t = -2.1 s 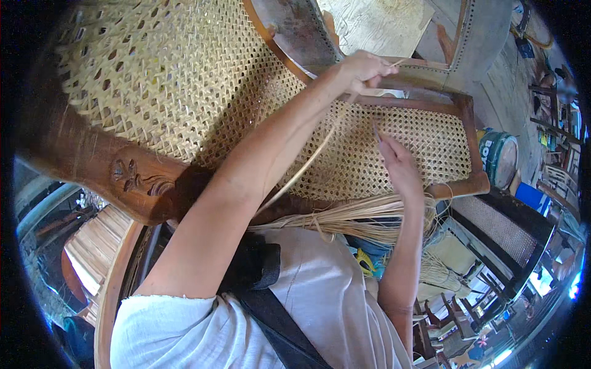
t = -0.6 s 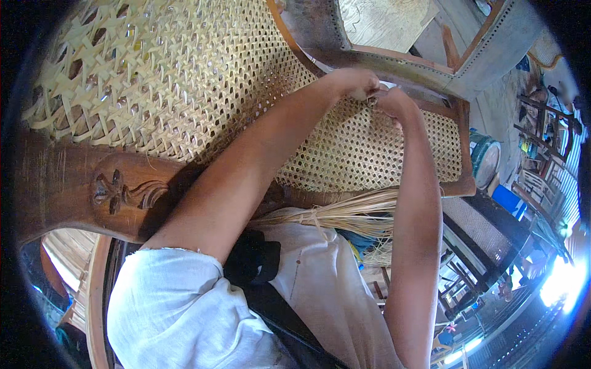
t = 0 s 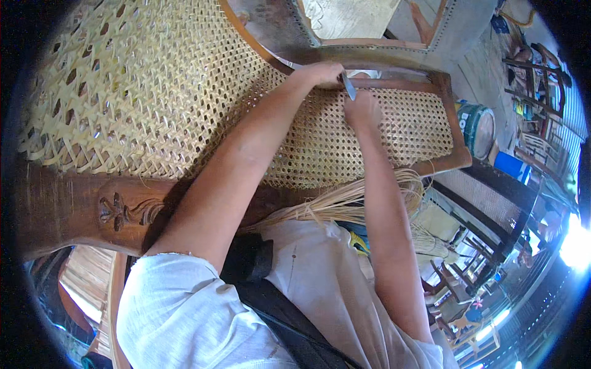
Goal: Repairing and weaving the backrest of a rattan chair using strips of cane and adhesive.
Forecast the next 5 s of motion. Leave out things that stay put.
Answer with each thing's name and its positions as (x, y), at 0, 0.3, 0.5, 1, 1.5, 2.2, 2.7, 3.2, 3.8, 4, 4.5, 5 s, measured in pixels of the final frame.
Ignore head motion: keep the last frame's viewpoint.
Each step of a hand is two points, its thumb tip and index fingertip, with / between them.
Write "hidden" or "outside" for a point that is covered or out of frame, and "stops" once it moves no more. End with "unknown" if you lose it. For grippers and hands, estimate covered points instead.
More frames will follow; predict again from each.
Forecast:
metal weaving tool: (349, 87) (346, 83) (358, 91) (382, 91) (358, 105) (361, 109) (363, 85) (374, 97) (401, 113) (377, 204) (417, 218) (453, 142)
single cane strip: (340, 86) (339, 84) (338, 82) (300, 56) (290, 63) stops
left hand: (340, 85)/(341, 77) (335, 81)/(337, 77) (331, 75)/(334, 71) (364, 86)/(363, 87) (349, 83)/(348, 83) (353, 91)/(354, 89) (350, 95)/(353, 92) (353, 96)/(353, 92) (349, 92)/(351, 86) (349, 93)/(351, 86) (363, 104)/(369, 98) (376, 102)/(377, 101)
right hand: (344, 98)/(357, 102) (346, 99)/(352, 101) (365, 108)/(371, 109) (379, 103)/(386, 105) (364, 106)/(368, 106) (366, 114)/(375, 116) (363, 104)/(368, 101) (375, 114)/(380, 114) (388, 126)/(390, 125) (376, 205)/(377, 200) (414, 228)/(413, 225) (454, 151)/(457, 141)

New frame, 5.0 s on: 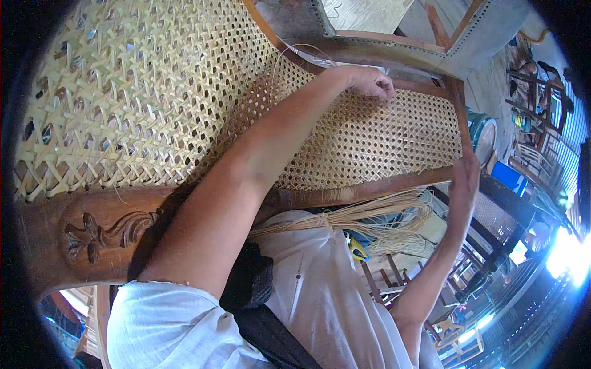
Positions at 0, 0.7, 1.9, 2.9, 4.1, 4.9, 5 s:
metal weaving tool: (464, 152) (378, 117) (374, 109) (392, 96) (381, 118) (387, 93) (385, 92)
left hand: (387, 101)/(388, 100) (378, 90)/(376, 91) (370, 85)/(364, 84) (365, 100)/(368, 95) (376, 97)/(369, 96) (371, 103)/(373, 101) (371, 104)/(372, 100)
right hand: (465, 163)/(468, 152) (383, 122)/(385, 122) (377, 114)/(381, 117) (386, 116)/(392, 114) (384, 122)/(386, 123) (381, 111)/(391, 113) (380, 110)/(387, 110)

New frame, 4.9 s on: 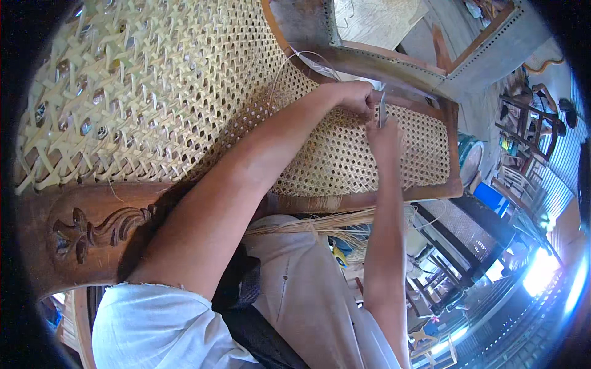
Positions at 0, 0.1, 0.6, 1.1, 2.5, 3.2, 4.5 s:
metal weaving tool: (382, 108) (381, 107) (417, 124) (381, 141) (383, 119) (391, 122) (462, 182)
single cane strip: (303, 52) (302, 52) (308, 53) (307, 52) (307, 53) (299, 38) (426, 153)
left hand: (366, 116)/(367, 114) (365, 116)/(367, 112) (386, 130)/(386, 133) (377, 120)/(372, 120) (373, 122)/(370, 119) (341, 78)/(344, 70) (420, 141)/(414, 137)
right hand: (375, 125)/(384, 127) (374, 124)/(381, 124) (400, 138)/(406, 138) (383, 148)/(387, 147) (379, 131)/(387, 128) (380, 131)/(381, 128) (452, 177)/(448, 172)

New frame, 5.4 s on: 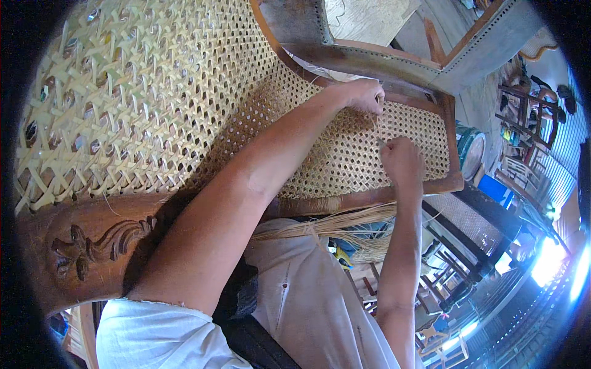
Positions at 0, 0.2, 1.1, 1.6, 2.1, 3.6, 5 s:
metal weaving tool: (381, 143) (381, 144) (393, 128) (465, 175) (390, 155) (391, 129) (391, 157)
single cane strip: (378, 124) (378, 124) (383, 129) (423, 168) (383, 136) (382, 136) (391, 140)
left hand: (378, 113)/(375, 108) (379, 114)/(377, 108) (374, 125)/(373, 121) (401, 149)/(399, 147) (383, 127)/(381, 123) (380, 136)/(379, 131) (387, 133)/(385, 130)
right hand: (386, 146)/(389, 148) (382, 148)/(386, 149) (388, 148)/(398, 147) (438, 189)/(444, 189) (395, 163)/(400, 164) (382, 148)/(391, 146) (396, 164)/(397, 169)

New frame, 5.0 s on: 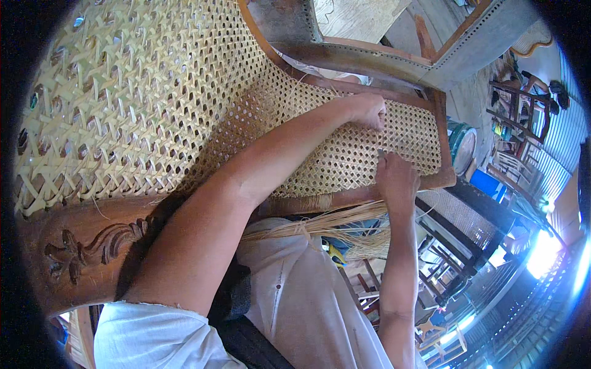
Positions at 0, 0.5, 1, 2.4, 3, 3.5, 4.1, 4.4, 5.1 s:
metal weaving tool: (381, 154) (397, 154) (404, 154) (392, 170) (393, 168) (396, 147) (445, 182) (407, 182) (397, 178)
single cane strip: (381, 137) (383, 147) (387, 154) (388, 151) (388, 149) (385, 155) (418, 182) (395, 157) (391, 158)
left hand: (377, 129)/(375, 127) (380, 138)/(376, 133) (375, 140)/(374, 138) (384, 143)/(383, 139) (385, 145)/(380, 141) (381, 153)/(380, 147) (405, 168)/(406, 165) (396, 151)/(391, 147) (391, 146)/(384, 146)
right hand: (387, 161)/(388, 165) (392, 162)/(402, 170) (393, 166)/(403, 163) (396, 174)/(400, 178) (393, 169)/(397, 170) (386, 161)/(397, 161) (428, 190)/(434, 186) (406, 185)/(415, 183) (403, 185)/(404, 186)

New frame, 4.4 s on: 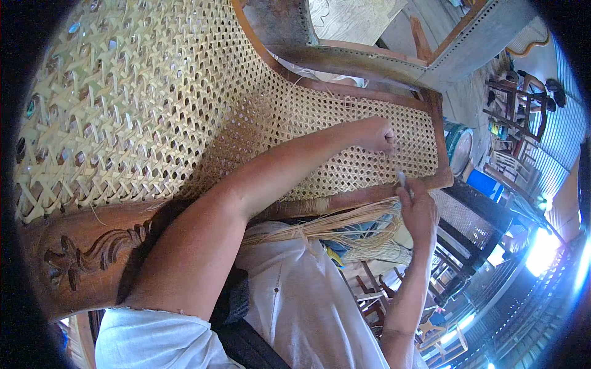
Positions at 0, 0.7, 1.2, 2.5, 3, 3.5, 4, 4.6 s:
metal weaving tool: (404, 184) (394, 180) (395, 178) (401, 188) (397, 183) (399, 186) (404, 163) (444, 187)
single cane strip: (392, 159) (388, 160) (389, 163) (395, 171) (391, 170) (393, 175) (393, 179) (413, 193)
left hand: (393, 153)/(387, 149) (388, 147)/(381, 149) (386, 156)/(381, 151) (396, 164)/(393, 161) (393, 159)/(387, 155) (392, 164)/(391, 162) (390, 171)/(390, 166) (445, 192)/(434, 193)
right hand: (404, 187)/(412, 184) (400, 187)/(401, 188) (392, 181)/(396, 181) (404, 195)/(408, 191) (397, 190)/(401, 186) (402, 191)/(405, 186) (399, 178)/(404, 176) (429, 196)/(443, 184)

